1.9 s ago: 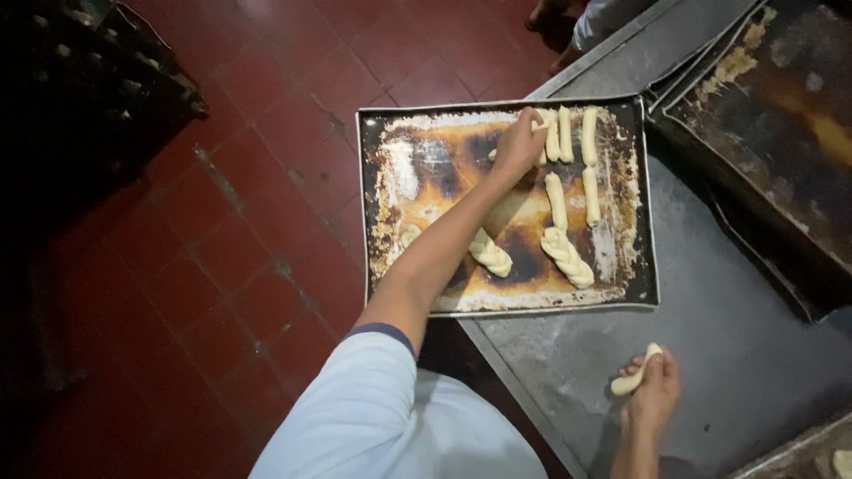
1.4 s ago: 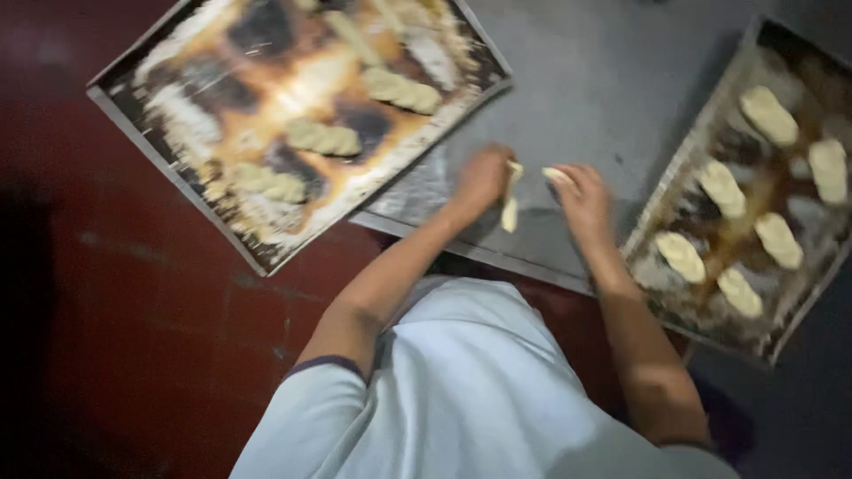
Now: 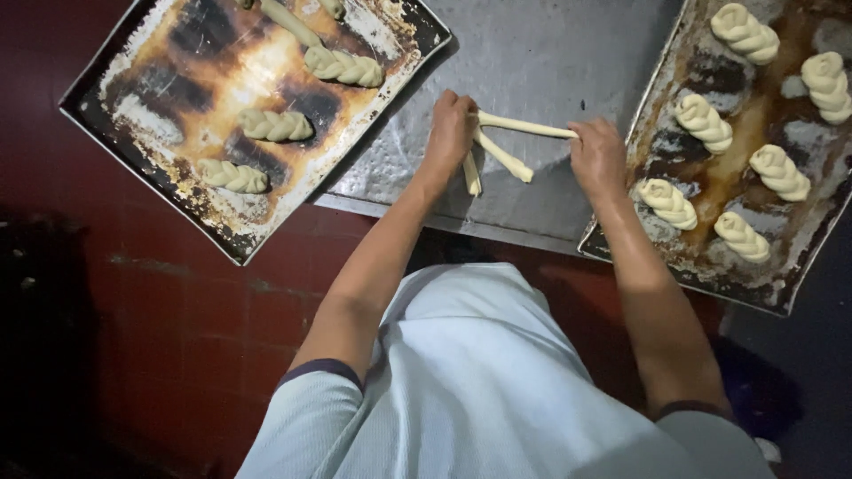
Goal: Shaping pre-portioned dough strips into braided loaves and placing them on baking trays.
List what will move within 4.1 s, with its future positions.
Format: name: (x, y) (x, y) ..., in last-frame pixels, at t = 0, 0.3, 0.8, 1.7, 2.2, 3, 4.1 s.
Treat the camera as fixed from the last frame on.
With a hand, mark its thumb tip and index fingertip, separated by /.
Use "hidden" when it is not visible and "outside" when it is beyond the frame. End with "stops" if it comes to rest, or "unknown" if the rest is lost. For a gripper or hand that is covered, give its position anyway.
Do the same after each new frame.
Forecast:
three-strand dough braid: (490, 144) (487, 144) (473, 149) (485, 154) (361, 125) (149, 113) (149, 113)
three-strand dough braid: hidden hidden hidden hidden hidden outside (467, 150)
dough strip: (289, 23) (289, 23) (289, 23) (289, 23) (289, 23) (270, 16) (478, 133)
left hand: (482, 122)/(474, 112) (471, 170)/(470, 164) (462, 185)/(453, 158) (476, 183)/(475, 172) (298, 170)/(300, 157) outside (465, 132)/(464, 122)
right hand: (574, 138)/(572, 131) (554, 138)/(552, 132) (497, 192)/(497, 178) (502, 179)/(507, 175) (341, 120)/(345, 113) outside (470, 129)/(473, 119)

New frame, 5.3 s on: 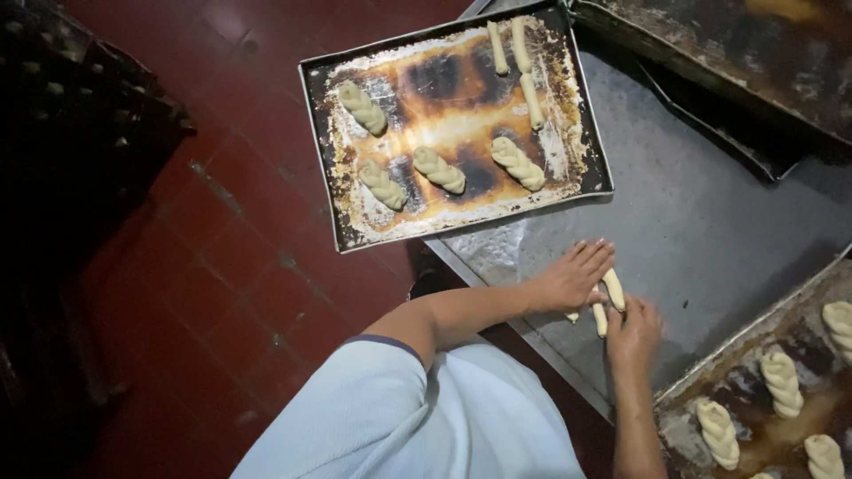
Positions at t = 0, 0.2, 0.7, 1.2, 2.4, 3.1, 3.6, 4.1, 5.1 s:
three-strand dough braid: (602, 295) (607, 287) (603, 297) (604, 290) (576, 279) (580, 284) (521, 191) (416, 81) (416, 81)
three-strand dough braid: (510, 47) (510, 47) (510, 47) (510, 47) (510, 47) (510, 47) (510, 47) (510, 47) (574, 252)
dough strip: (531, 101) (531, 101) (531, 101) (531, 101) (531, 101) (531, 101) (531, 101) (531, 101) (628, 277)
left hand: (609, 299)/(612, 259) (608, 297)/(616, 255) (615, 287)/(613, 261) (611, 293)/(616, 253) (544, 281)/(544, 271) (556, 306)/(561, 302) (448, 188)/(454, 178) (417, 32)/(423, 23) (594, 231)/(595, 233)
right hand: (619, 310)/(631, 299) (667, 323)/(667, 314) (570, 317)/(576, 318) (628, 325)/(648, 313) (562, 330)/(570, 319) (574, 322)/(578, 317) (535, 191)/(535, 185) (466, 86)/(470, 77) (634, 264)/(634, 257)

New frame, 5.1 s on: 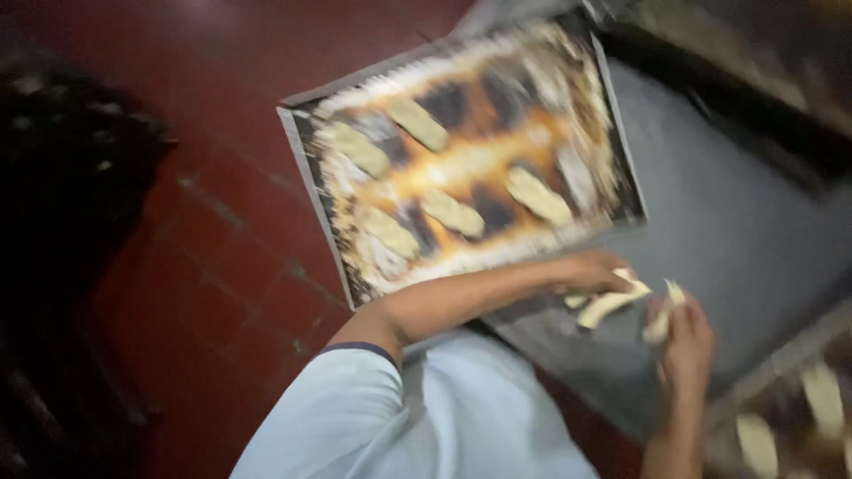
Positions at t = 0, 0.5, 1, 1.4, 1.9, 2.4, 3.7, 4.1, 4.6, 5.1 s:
three-strand dough braid: (610, 301) (618, 316) (631, 328) (635, 338) (640, 326) (627, 322) (617, 307) (515, 98) (513, 92) (506, 87)
dough strip: (664, 313) (629, 303) (648, 327) (648, 327) (672, 332) hidden hidden hidden hidden hidden
left hand: (632, 284)/(631, 279) (628, 295)/(636, 289) (632, 306)/(637, 298) (652, 324)/(660, 292) (618, 346)/(621, 317) (623, 346)/(634, 339) (528, 283)/(536, 277) (443, 141)/(451, 126) (492, 64)/(502, 54) (404, 86)/(409, 84)
right hand: (674, 308)/(673, 297) (629, 313)/(652, 301) (641, 369)/(647, 363) (577, 358)/(585, 351) (709, 362)/(712, 354) (650, 373)/(663, 364) (619, 312)/(626, 312) (545, 123)/(545, 116) (515, 105)/(530, 90) (421, 129)/(430, 111)

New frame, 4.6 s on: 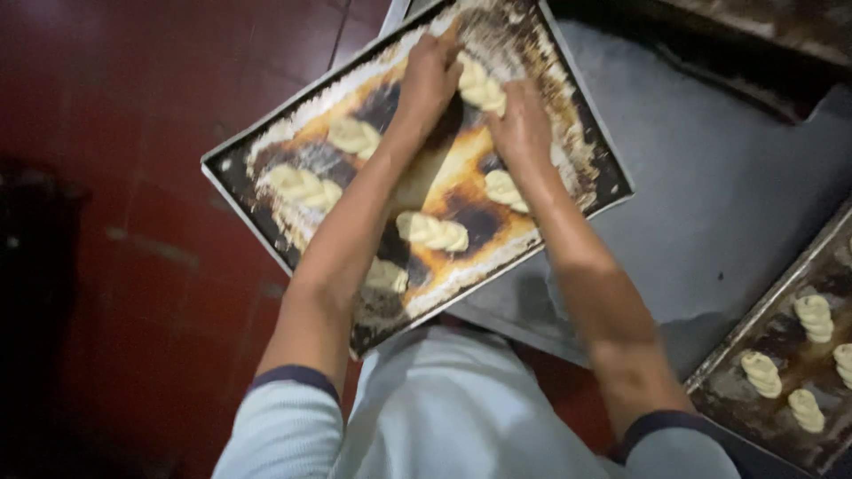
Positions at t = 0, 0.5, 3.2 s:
three-strand dough braid: (357, 137) (381, 132) (360, 163)
left hand: (450, 55)/(459, 41) (354, 110)/(359, 104) (322, 232)/(316, 221)
right hand: (489, 106)/(503, 84) (387, 154)/(393, 134) unknown

